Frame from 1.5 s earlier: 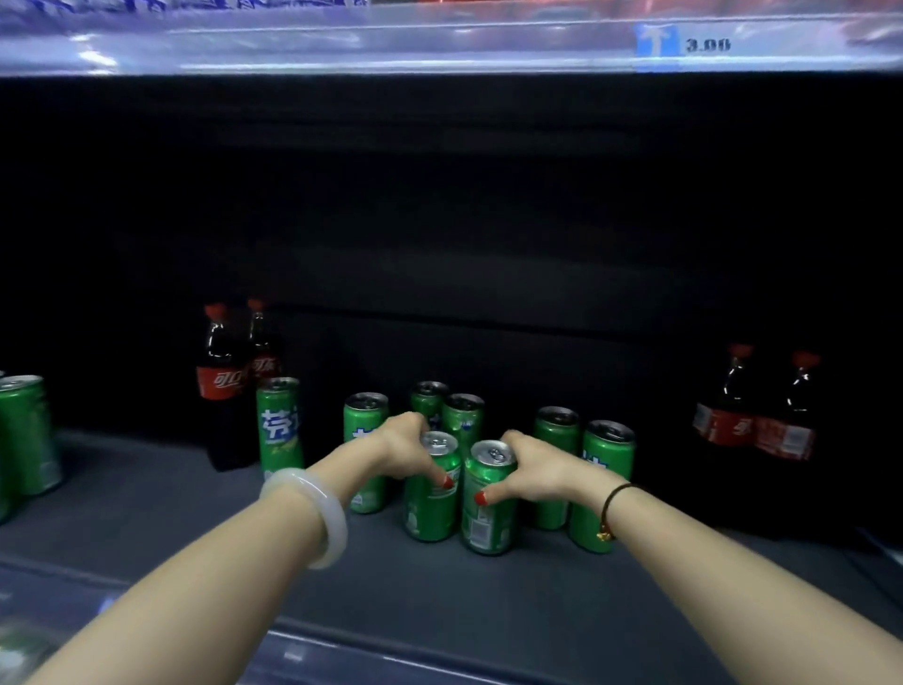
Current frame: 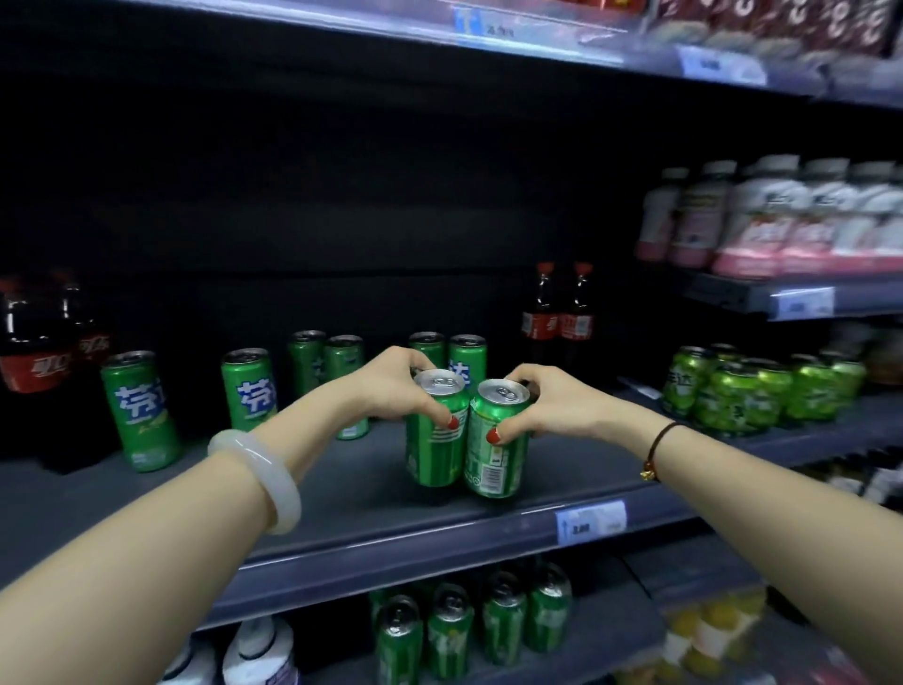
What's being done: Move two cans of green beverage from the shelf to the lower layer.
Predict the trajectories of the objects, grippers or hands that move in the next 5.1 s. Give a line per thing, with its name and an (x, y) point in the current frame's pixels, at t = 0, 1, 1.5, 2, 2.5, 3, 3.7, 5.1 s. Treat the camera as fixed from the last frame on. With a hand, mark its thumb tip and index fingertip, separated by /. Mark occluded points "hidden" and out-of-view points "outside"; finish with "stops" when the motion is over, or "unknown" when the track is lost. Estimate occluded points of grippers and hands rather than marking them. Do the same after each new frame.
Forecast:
short green soda can: (437, 429) (688, 500) (691, 592) (643, 606) (609, 598) (606, 600) (656, 614) hidden
short green soda can: (497, 439) (745, 503) (748, 574) (689, 600) (653, 590) (644, 592) (697, 615) hidden
left hand: (452, 423)/(442, 393) (701, 498)/(667, 456) (705, 593)/(668, 544) (660, 612)/(624, 563) (627, 599)/(587, 554) (620, 594)/(578, 556) (638, 633)/(621, 607) (444, 375)/(413, 346)
right hand: (492, 437)/(498, 402) (742, 505)/(711, 466) (745, 580)/(710, 534) (688, 611)/(663, 561) (649, 600)/(628, 555) (640, 597)/(624, 540) (686, 615)/(659, 593) (495, 378)/(499, 355)

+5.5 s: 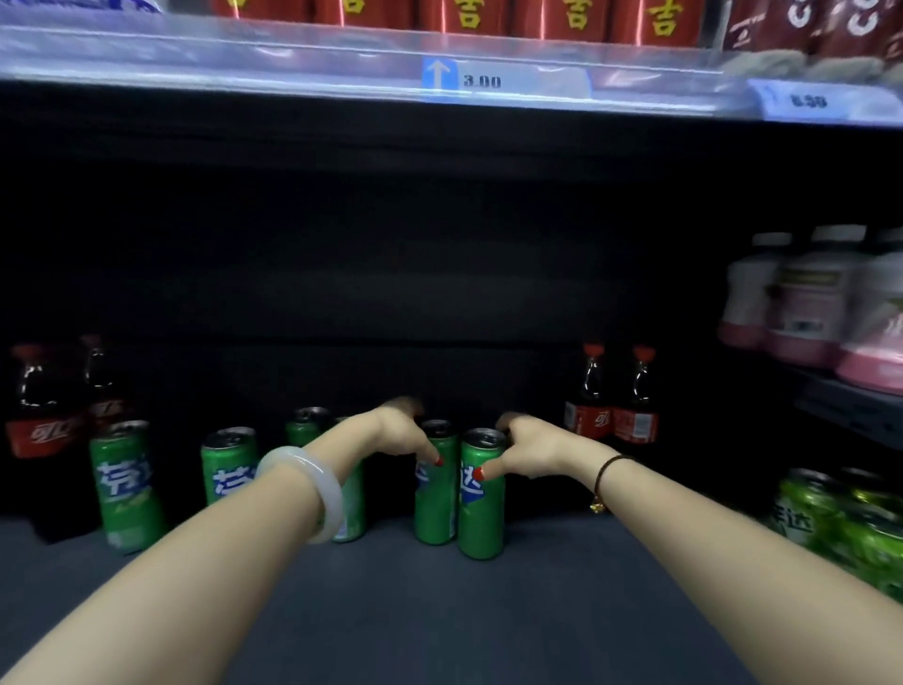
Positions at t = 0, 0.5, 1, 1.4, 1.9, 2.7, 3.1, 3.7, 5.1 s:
tall green Fanta can: (436, 483) (433, 483) (393, 540) (227, 613) outside outside outside outside outside
tall green Fanta can: (481, 494) (484, 489) (455, 533) (309, 592) outside outside outside outside outside
left hand: (443, 454)/(416, 408) (445, 467)/(428, 428) (405, 511)/(386, 472) (237, 579)/(217, 528) outside outside outside outside (57, 464)/(89, 421)
right hand: (473, 470)/(492, 435) (479, 473)/(489, 443) (446, 507)/(453, 467) (293, 565)/(310, 512) outside/(35, 542) outside outside outside (118, 464)/(168, 431)

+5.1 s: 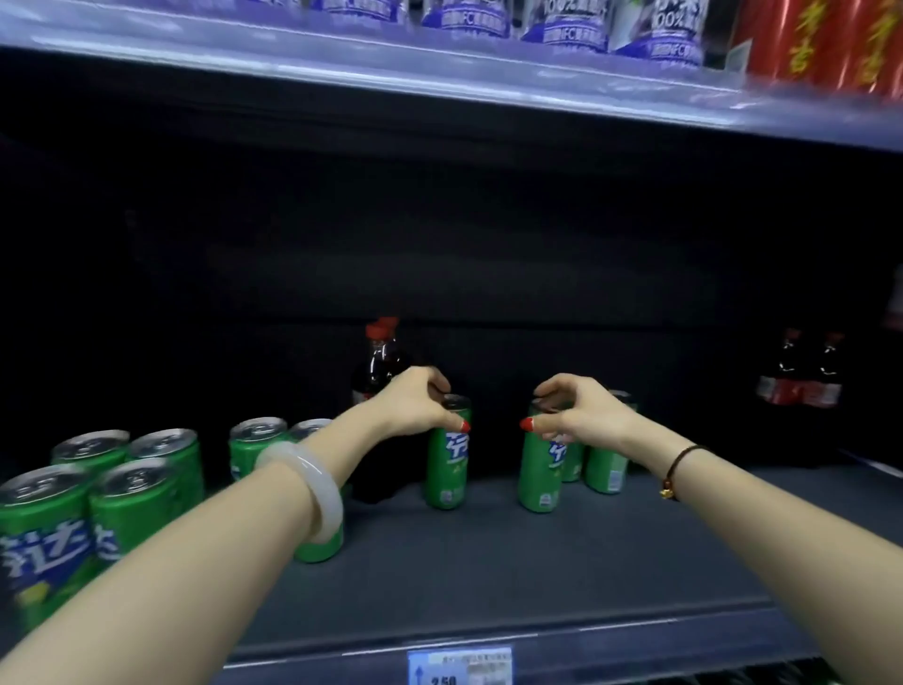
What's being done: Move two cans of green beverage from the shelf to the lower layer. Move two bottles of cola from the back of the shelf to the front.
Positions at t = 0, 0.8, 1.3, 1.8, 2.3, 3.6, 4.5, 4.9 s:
tall green Fanta can: (449, 453) (458, 449) (470, 455) (460, 488) (327, 541) (260, 536) stops
tall green Fanta can: (543, 456) (547, 452) (547, 453) (512, 478) (393, 532) (322, 529) stops
left hand: (465, 427)/(446, 392) (470, 440)/(444, 400) (482, 450)/(457, 407) (472, 474)/(451, 431) (342, 524)/(322, 456) (300, 475)/(294, 413) (587, 484)/(572, 459) (571, 437)/(552, 417)
right hand: (525, 425)/(534, 399) (538, 457)/(546, 422) (539, 458)/(542, 428) (507, 480)/(506, 438) (376, 540)/(386, 477) (364, 538)/(392, 496) (671, 488)/(669, 457) (655, 448)/(654, 422)

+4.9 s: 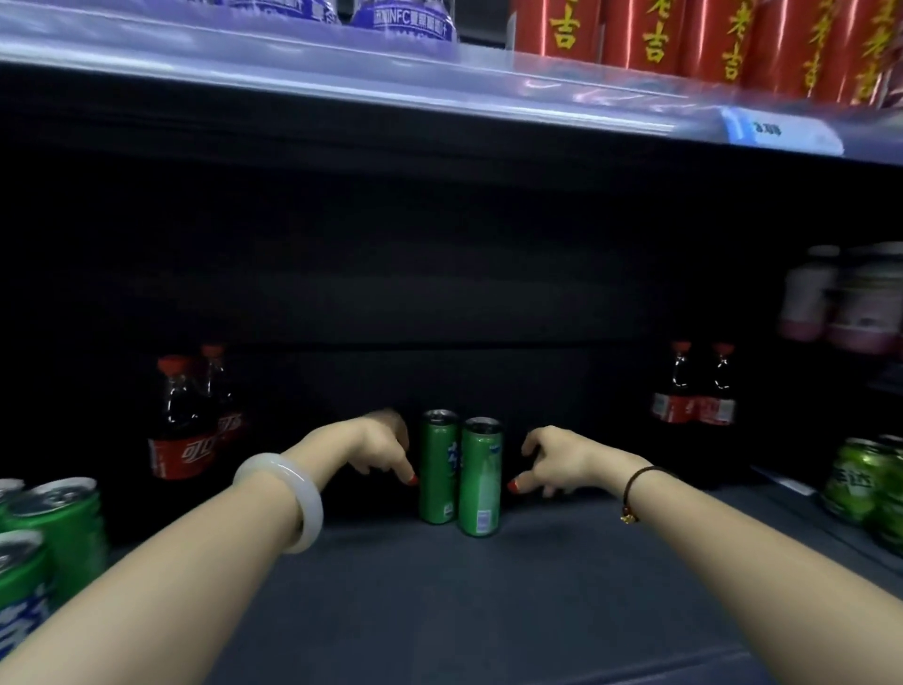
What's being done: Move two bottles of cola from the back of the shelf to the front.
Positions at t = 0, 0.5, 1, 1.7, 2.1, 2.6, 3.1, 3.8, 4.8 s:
tall green Fanta can: (439, 466) (438, 465) (440, 465) (352, 542) (226, 599) (151, 645) (152, 616) stops
tall green Fanta can: (480, 476) (480, 475) (480, 473) (409, 538) (294, 600) (240, 628) (242, 592) stops
left hand: (415, 478)/(406, 453) (433, 458)/(429, 429) (440, 460)/(437, 432) (357, 526)/(344, 493) (231, 584)/(213, 533) (158, 623)/(137, 565) (136, 525)/(134, 490) (170, 449)/(142, 418) (164, 447)/(168, 419)
right hand: (508, 487)/(520, 454) (479, 467)/(491, 441) (475, 465)/(482, 442) (406, 527)/(417, 488) (284, 586)/(306, 532) (220, 617)/(253, 556) (266, 540)/(293, 508) (250, 438)/(266, 418) (228, 431)/(238, 403)

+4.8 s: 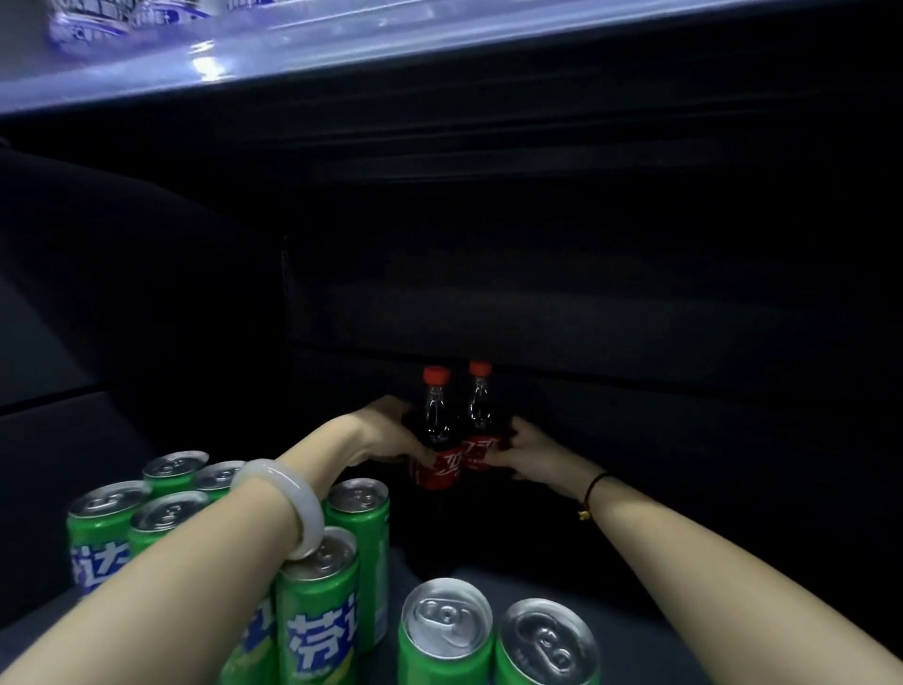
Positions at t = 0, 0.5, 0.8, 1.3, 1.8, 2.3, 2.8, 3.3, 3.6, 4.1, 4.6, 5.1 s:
red-capped cola bottle: (437, 463) (437, 467) (467, 463) (647, 497) outside outside outside outside stops
red-capped cola bottle: (480, 449) (497, 459) (535, 474) (730, 525) outside outside outside outside stops
left hand: (431, 466)/(433, 435) (433, 469)/(436, 440) (466, 462)/(475, 428) (644, 489)/(644, 441) outside outside outside outside outside outside outside outside
right hand: (482, 459)/(488, 428) (495, 466)/(515, 426) (541, 479)/(567, 431) (732, 527)/(726, 473) outside outside outside outside outside outside outside outside

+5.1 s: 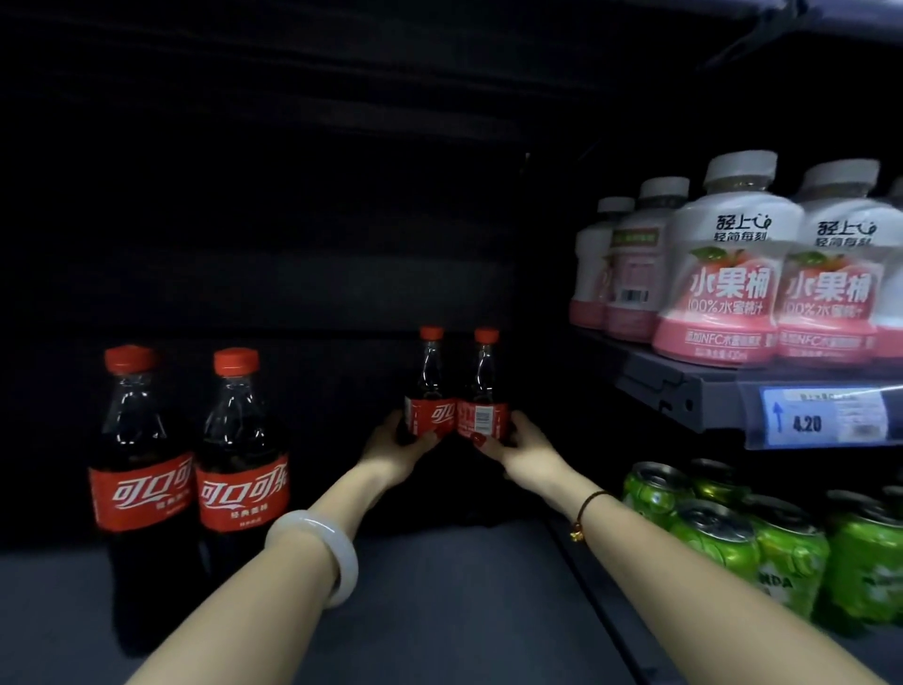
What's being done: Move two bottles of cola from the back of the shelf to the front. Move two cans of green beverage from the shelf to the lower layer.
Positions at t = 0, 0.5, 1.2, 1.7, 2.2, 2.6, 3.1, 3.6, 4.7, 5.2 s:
red-capped cola bottle: (430, 418) (434, 438) (339, 545) (168, 560) (146, 551) (157, 544) (180, 512) (180, 512) (180, 512) hidden
red-capped cola bottle: (483, 421) (492, 441) (439, 527) (317, 539) (297, 535) (298, 527) (315, 501) (315, 501) (315, 501) hidden
left hand: (439, 430)/(418, 411) (449, 449)/(422, 426) (344, 591)/(318, 531) (119, 629)/(121, 557) (83, 607)/(91, 552) (89, 606)/(106, 539) outside outside unknown
right hand: (473, 436)/(487, 414) (488, 464)/(496, 427) (434, 603)/(448, 514) (218, 642)/(288, 534) (171, 619)/(241, 533) (156, 619)/(236, 541) outside outside unknown

